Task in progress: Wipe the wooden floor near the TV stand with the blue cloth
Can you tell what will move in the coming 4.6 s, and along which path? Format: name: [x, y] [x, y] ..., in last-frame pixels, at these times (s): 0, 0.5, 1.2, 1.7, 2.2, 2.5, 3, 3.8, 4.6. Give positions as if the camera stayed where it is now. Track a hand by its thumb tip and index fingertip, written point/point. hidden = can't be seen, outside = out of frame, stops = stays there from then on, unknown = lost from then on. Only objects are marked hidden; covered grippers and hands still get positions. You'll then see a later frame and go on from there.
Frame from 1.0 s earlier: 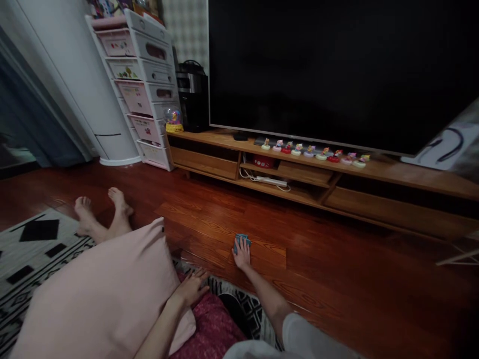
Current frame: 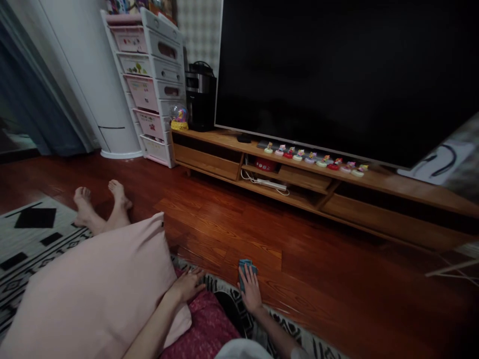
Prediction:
blue cloth: [247, 272] [248, 246] [270, 258] [248, 251] [236, 274] [271, 255] [240, 275] [228, 246] [267, 251]
right hand: [240, 282]/[239, 267] [239, 250]/[241, 240] [259, 256]/[265, 249] [241, 256]/[241, 245] [232, 288]/[228, 273] [262, 256]/[265, 247] [238, 290]/[233, 275] [222, 255]/[221, 243] [259, 253]/[263, 243]

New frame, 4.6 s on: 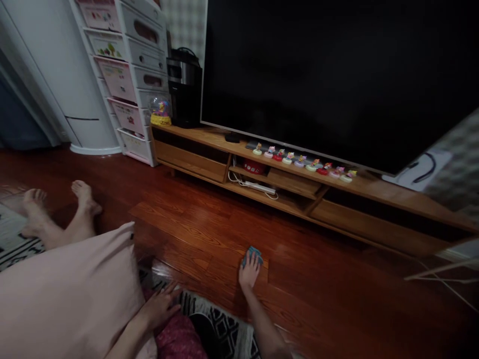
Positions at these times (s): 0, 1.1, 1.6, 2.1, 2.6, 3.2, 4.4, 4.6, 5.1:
blue cloth: [252, 258] [226, 280] [219, 258] [214, 253] [205, 276] [208, 280] [215, 251] [213, 271] [217, 251]
right hand: [244, 261]/[248, 250] [217, 291]/[217, 276] [208, 267]/[209, 253] [205, 261]/[204, 248] [196, 293]/[193, 276] [198, 298]/[197, 280] [205, 258]/[206, 246] [204, 285]/[202, 269] [208, 258]/[207, 246]

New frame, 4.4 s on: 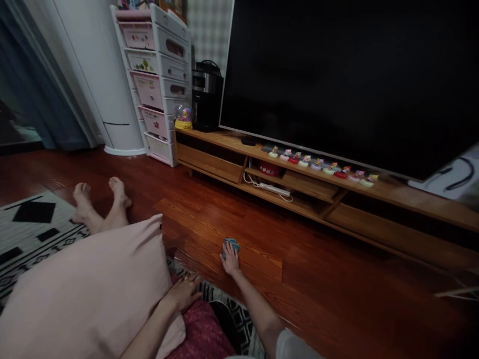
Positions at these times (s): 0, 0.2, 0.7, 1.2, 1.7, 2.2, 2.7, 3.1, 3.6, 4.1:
blue cloth: [231, 248] [228, 267] [232, 249] [231, 279] [236, 257] [272, 261] [221, 275] [273, 267] [222, 259] [261, 262]
right hand: [222, 255]/[222, 244] [220, 279]/[219, 265] [224, 255]/[223, 244] [227, 295]/[223, 279] [226, 267]/[227, 253] [261, 260]/[265, 252] [217, 293]/[212, 278] [262, 267]/[267, 258] [218, 272]/[213, 261] [251, 263]/[257, 255]

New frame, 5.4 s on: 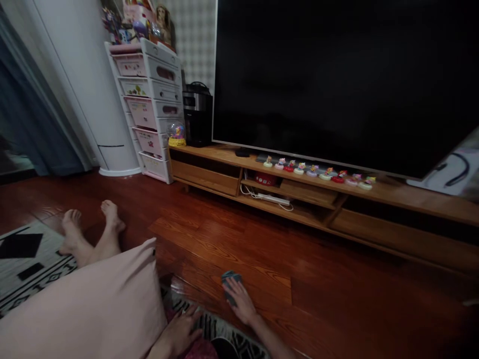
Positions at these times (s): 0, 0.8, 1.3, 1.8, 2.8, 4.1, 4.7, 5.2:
blue cloth: [231, 284] [227, 285] [238, 296] [244, 274] [253, 302] [249, 310] [234, 302] [262, 287]
left hand: [197, 335]/[206, 311] [205, 335]/[209, 315] [204, 324]/[208, 307] [204, 315]/[204, 299] [201, 324]/[206, 311] stops
right hand: [231, 302]/[223, 285] [225, 302]/[217, 285] [228, 314]/[225, 293] [238, 284]/[234, 271] [248, 316]/[242, 298] [246, 330]/[239, 308] [231, 323]/[226, 302] [252, 293]/[254, 278]

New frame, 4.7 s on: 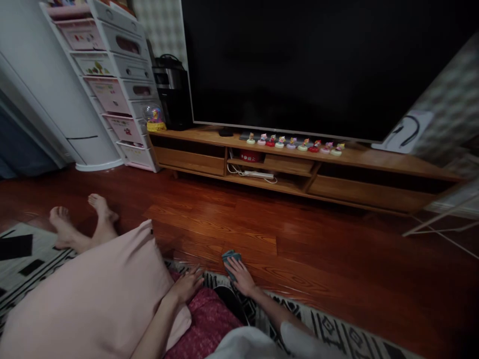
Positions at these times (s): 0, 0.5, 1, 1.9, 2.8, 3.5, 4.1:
blue cloth: [231, 262] [254, 248] [239, 240] [240, 237] [232, 240] [234, 240] [235, 254]
right hand: [230, 278]/[224, 263] [246, 253]/[247, 243] [234, 247]/[232, 236] [233, 243]/[233, 234] [225, 249]/[225, 239] [227, 248]/[227, 237] [230, 267]/[226, 254]

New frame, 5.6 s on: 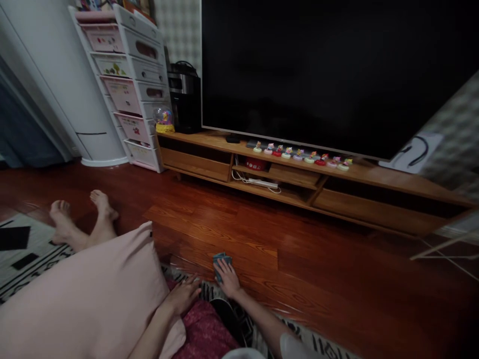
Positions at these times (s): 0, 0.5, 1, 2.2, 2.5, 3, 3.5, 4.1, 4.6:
blue cloth: [222, 265] [222, 275] [223, 250] [227, 271] [226, 249] [228, 277] [223, 271] [225, 248] [227, 270]
right hand: [215, 279]/[212, 264] [219, 293]/[214, 277] [216, 259]/[215, 246] [222, 287]/[218, 270] [220, 256]/[219, 244] [226, 293]/[219, 276] [220, 289]/[214, 273] [218, 257]/[217, 245] [222, 285]/[218, 269]

